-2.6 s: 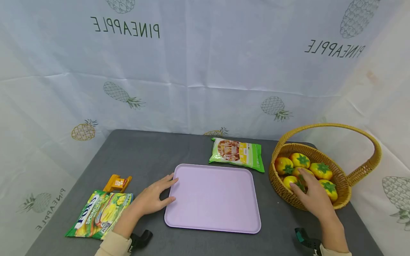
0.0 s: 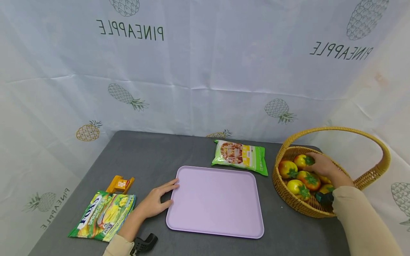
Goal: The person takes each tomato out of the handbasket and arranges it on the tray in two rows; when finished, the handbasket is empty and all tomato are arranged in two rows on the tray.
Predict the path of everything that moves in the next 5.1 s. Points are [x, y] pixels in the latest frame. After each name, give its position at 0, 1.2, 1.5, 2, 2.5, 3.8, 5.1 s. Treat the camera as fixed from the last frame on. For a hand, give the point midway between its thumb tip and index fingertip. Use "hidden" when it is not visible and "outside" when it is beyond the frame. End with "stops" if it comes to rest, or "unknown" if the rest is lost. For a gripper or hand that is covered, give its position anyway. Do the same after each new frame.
yellow-red tomato: [304, 162] [308, 158] [307, 162] [289, 169] [245, 182] [194, 173] [195, 173]
right hand: [307, 163] [309, 157] [308, 160] [290, 168] [244, 183] [191, 173] [208, 170]

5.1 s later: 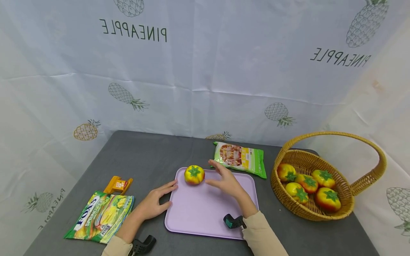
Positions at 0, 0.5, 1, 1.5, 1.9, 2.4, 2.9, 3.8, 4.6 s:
yellow-red tomato: [286, 173] [286, 173] [286, 173] [286, 173] [286, 173] [286, 172] [287, 171] [288, 168] [295, 168]
right hand: [207, 172] [239, 173] [277, 173] [301, 163] [292, 166] [287, 170] [285, 172] [287, 167] [296, 167]

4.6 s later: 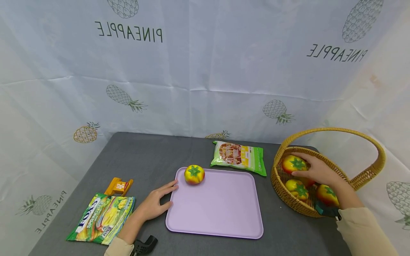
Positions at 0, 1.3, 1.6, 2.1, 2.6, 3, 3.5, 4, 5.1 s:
yellow-red tomato: [294, 165] [244, 184] [231, 180] [218, 178] stops
right hand: [295, 164] [243, 183] [229, 179] [216, 176] [214, 174] [214, 174] [221, 173] [246, 176] [310, 160]

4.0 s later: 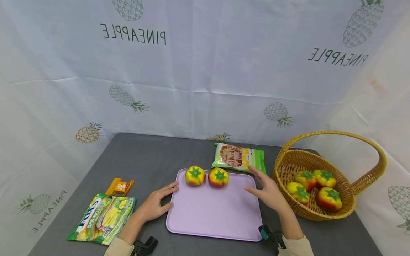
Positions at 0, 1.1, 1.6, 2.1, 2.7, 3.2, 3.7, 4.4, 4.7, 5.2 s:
yellow-red tomato: [306, 180] [306, 180] [306, 180] [305, 179] [305, 180] [307, 172] [301, 174] [276, 178] [252, 183] [243, 181]
right hand: [247, 178] [311, 162] [308, 168] [307, 177] [307, 178] [311, 170] [304, 170] [279, 177] [255, 182] [243, 180]

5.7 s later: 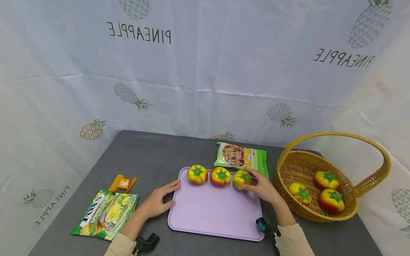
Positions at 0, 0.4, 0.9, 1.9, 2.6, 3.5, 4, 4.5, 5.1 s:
right hand: [244, 178] [242, 177] [243, 176] [293, 172] [324, 164] [328, 170] [327, 176] [326, 176] [323, 172]

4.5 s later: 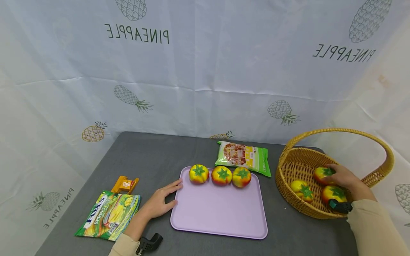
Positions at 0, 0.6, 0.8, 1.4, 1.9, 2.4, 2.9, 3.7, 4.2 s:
yellow-red tomato: [325, 176] [323, 172] [323, 168] [312, 164] [300, 170] [257, 181] [221, 188] [196, 198] [196, 200]
right hand: [328, 173] [325, 169] [322, 165] [311, 160] [300, 168] [256, 180] [217, 188] [193, 198] [193, 200]

